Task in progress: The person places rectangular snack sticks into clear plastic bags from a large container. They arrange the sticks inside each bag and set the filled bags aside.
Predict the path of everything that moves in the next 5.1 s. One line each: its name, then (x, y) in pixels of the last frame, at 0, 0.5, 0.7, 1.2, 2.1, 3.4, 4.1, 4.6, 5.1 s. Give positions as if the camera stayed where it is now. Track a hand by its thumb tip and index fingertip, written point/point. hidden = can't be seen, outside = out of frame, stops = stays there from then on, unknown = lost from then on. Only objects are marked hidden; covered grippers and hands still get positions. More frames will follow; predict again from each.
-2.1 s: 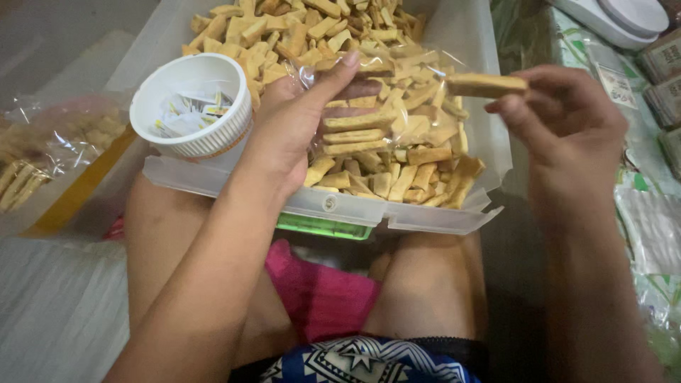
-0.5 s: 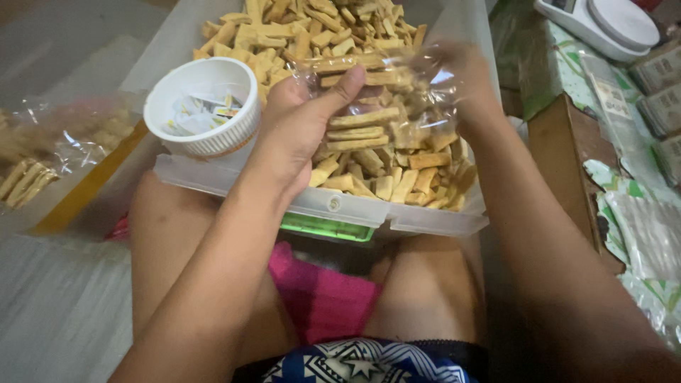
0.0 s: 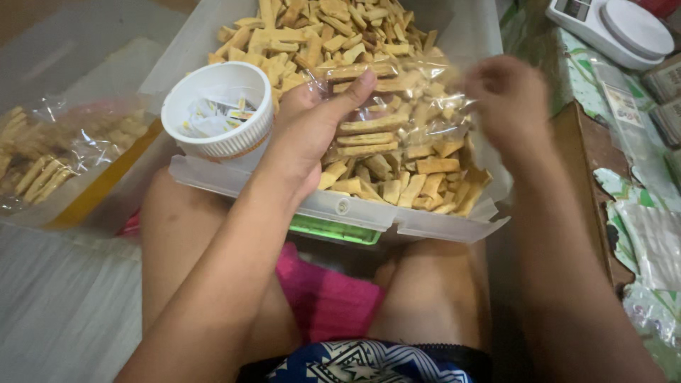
clear plastic bag of snack sticks: (381, 106) (395, 116) (390, 111) (398, 121) (393, 126) (394, 129) (391, 110) (385, 100) (396, 111)
golden snack stick: (372, 85) (383, 93) (380, 88) (390, 98) (394, 106) (395, 108) (383, 91) (375, 80) (388, 90)
pale snack stick: hidden (455, 106) (466, 97) (436, 115) (387, 132) (389, 133) (383, 119) (370, 107) (385, 118)
browned snack stick: hidden hidden hidden hidden hidden hidden hidden (532, 51) (448, 109)
left hand: (365, 81)/(372, 75) (381, 85)/(387, 84) (375, 79)/(384, 80) (386, 88)/(391, 96) (384, 94)/(392, 97) (392, 99)/(392, 97) (373, 84)/(381, 81) (358, 70)/(372, 71) (372, 79)/(383, 84)
right hand: (468, 95)/(468, 76) (477, 112)/(493, 93) (489, 115)/(502, 99) (466, 131)/(478, 112) (419, 156)/(416, 130) (400, 148)/(422, 136) (384, 110)/(402, 87) (536, 79)/(553, 58) (466, 120)/(482, 106)

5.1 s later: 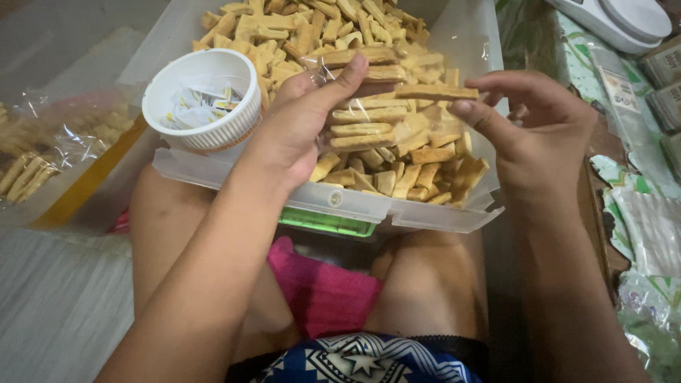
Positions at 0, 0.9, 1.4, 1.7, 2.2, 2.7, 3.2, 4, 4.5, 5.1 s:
clear plastic bag of snack sticks: (383, 96) (389, 104) (383, 94) (380, 91) (377, 88) (378, 89) (378, 91) (375, 82) (376, 87) (378, 91)
golden snack stick: (375, 73) (380, 81) (370, 71) (367, 70) (364, 67) (365, 68) (364, 69) (361, 59) (363, 65) (365, 68)
pale snack stick: (372, 103) (370, 112) (365, 103) (362, 103) (356, 100) (357, 100) (359, 101) (355, 93) (355, 99) (359, 101)
browned snack stick: (436, 93) (380, 101) (371, 92) (368, 91) (364, 88) (365, 88) (365, 90) (361, 80) (363, 86) (365, 89)
flat snack stick: hidden hidden hidden hidden (406, 191) (404, 193) (391, 188) stops
thick pale snack stick: hidden hidden hidden hidden hidden hidden hidden (453, 99) (464, 100) (506, 79)
left hand: (356, 62)/(370, 68) (364, 73)/(375, 73) (353, 63)/(355, 76) (351, 63)/(361, 70) (346, 58)/(355, 72) (345, 59)/(348, 74) (346, 64)/(355, 69) (338, 50)/(351, 64) (340, 57)/(351, 68) (344, 59)/(359, 70)
right hand: (454, 103)/(471, 88) (495, 76)/(490, 64) (447, 132)/(456, 116) (474, 126)/(468, 98) (416, 197)/(412, 184) (415, 199)/(416, 192) (421, 129)/(424, 111) (454, 122)/(454, 97) (472, 117)/(478, 106) (505, 86)/(501, 74)

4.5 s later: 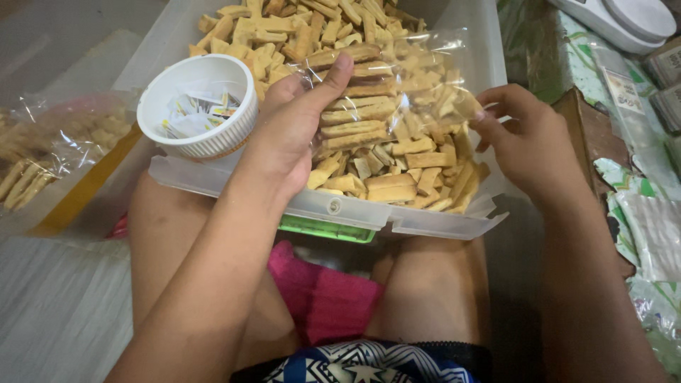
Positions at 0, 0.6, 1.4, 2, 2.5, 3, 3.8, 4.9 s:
clear plastic bag of snack sticks: (378, 91) (379, 96) (376, 102) (388, 111) (386, 110) (384, 116) (382, 117) (371, 143)
golden snack stick: (364, 69) (367, 73) (365, 80) (379, 89) (375, 86) (377, 89) hidden hidden
pale snack stick: (356, 103) (360, 105) (359, 109) (373, 120) (370, 118) (367, 124) hidden hidden
browned snack stick: (364, 90) (367, 94) (367, 97) (382, 109) (378, 108) (376, 114) hidden hidden
thick pale snack stick: (466, 104) (509, 84) (429, 99) (454, 86) (442, 101) (421, 106) (410, 107) (381, 139)
left hand: (341, 62)/(352, 72) (346, 64)/(361, 74) (346, 67)/(360, 78) (365, 79)/(384, 86) (362, 80)/(377, 82) (362, 82)/(376, 85) (367, 73)/(387, 93) (329, 36)/(367, 88)
right hand: (474, 121)/(480, 110) (507, 92)/(503, 78) (430, 121)/(449, 89) (456, 97)/(470, 72) (444, 115)/(460, 89) (422, 115)/(440, 88) (405, 124)/(423, 97) (402, 153)/(406, 139)

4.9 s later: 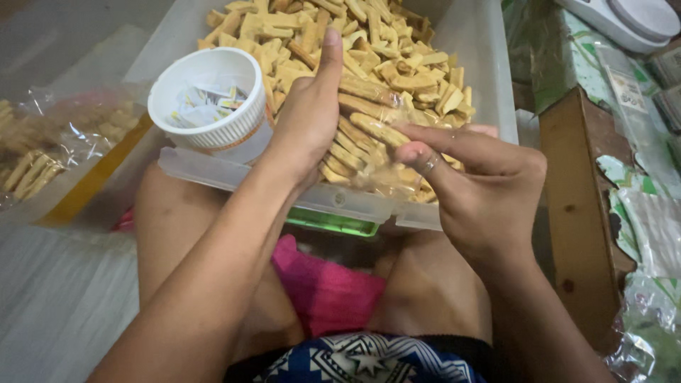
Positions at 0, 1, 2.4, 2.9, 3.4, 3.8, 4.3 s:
clear plastic bag of snack sticks: (370, 136) (369, 129) (356, 130) (370, 134) (376, 130) (379, 140) (376, 143)
thick pale snack stick: (380, 131) (364, 108) (354, 107) (363, 120) (368, 119) (378, 129) (375, 135)
left hand: (328, 26)/(366, 81) (323, 29)/(373, 75) (316, 35)/(368, 67) (320, 29)/(333, 118) (324, 29)/(351, 108) (349, 57)/(384, 75) (353, 56)/(375, 91)
right hand: (401, 145)/(405, 131) (383, 153)/(415, 70) (366, 133)/(377, 76) (382, 138)/(377, 132) (393, 138)/(382, 133) (381, 156)/(382, 92) (370, 153)/(377, 111)

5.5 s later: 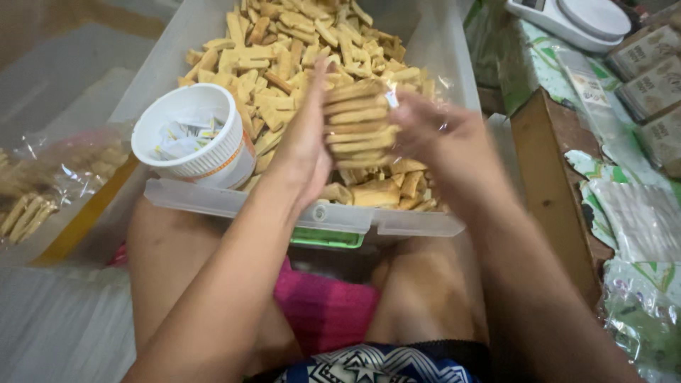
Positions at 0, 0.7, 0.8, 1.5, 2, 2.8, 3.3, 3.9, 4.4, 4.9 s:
clear plastic bag of snack sticks: (367, 123) (392, 120) (392, 116) (372, 131) (364, 135) (372, 147) (387, 118) (375, 124) (373, 131) (368, 122)
small white and yellow label: hidden hidden hidden hidden hidden hidden hidden (478, 38) (400, 117) (373, 117)
left hand: (318, 71)/(367, 95) (392, 140)/(378, 107) (392, 139)/(380, 111) (392, 136)/(382, 112) (388, 141)/(380, 124) (362, 108)/(375, 112) (326, 112)/(365, 105) (361, 107)/(366, 97) (368, 113)/(375, 102) (349, 93)/(361, 92)
right hand: (399, 118)/(397, 98) (403, 138)/(396, 122) (409, 136)/(400, 127) (359, 187)/(378, 93) (354, 179)/(366, 104) (349, 13)/(363, 3) (205, 102)/(208, 77) (493, 50)/(493, 37) (427, 119)/(427, 103) (435, 90)/(402, 109)

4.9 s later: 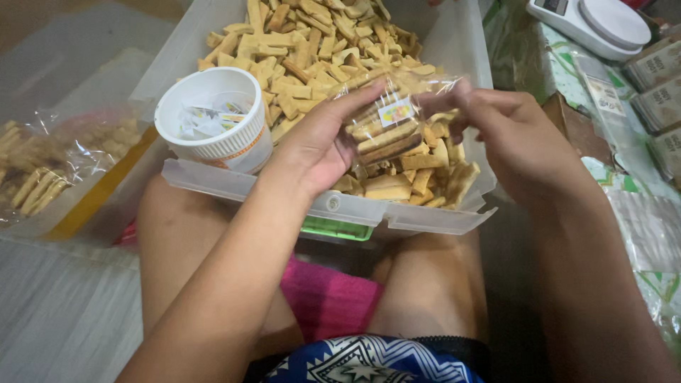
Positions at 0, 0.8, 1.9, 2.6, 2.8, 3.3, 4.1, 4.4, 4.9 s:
clear plastic bag of snack sticks: (389, 117) (358, 55) hidden hidden (34, 160) stops
empty clear plastic bag: hidden hidden (634, 314) (405, 124) (395, 131) (417, 121) (406, 127) (396, 141) (404, 142)
left hand: (375, 86)/(385, 86) (357, 75)/(350, 41) (277, 77)/(256, 36) (410, 93)/(406, 99) (386, 87)/(391, 103) (383, 87)/(354, 36) (392, 89)/(399, 104) (391, 106)/(389, 96) (408, 100)/(401, 117)
right hand: (463, 88)/(427, 105) (492, 70)/(479, 72) (599, 224)/(625, 228) (433, 95)/(425, 96) (423, 113)/(416, 113) (469, 101)/(461, 81) (435, 121)/(432, 136) (433, 111)/(443, 84) (444, 141)/(450, 134)

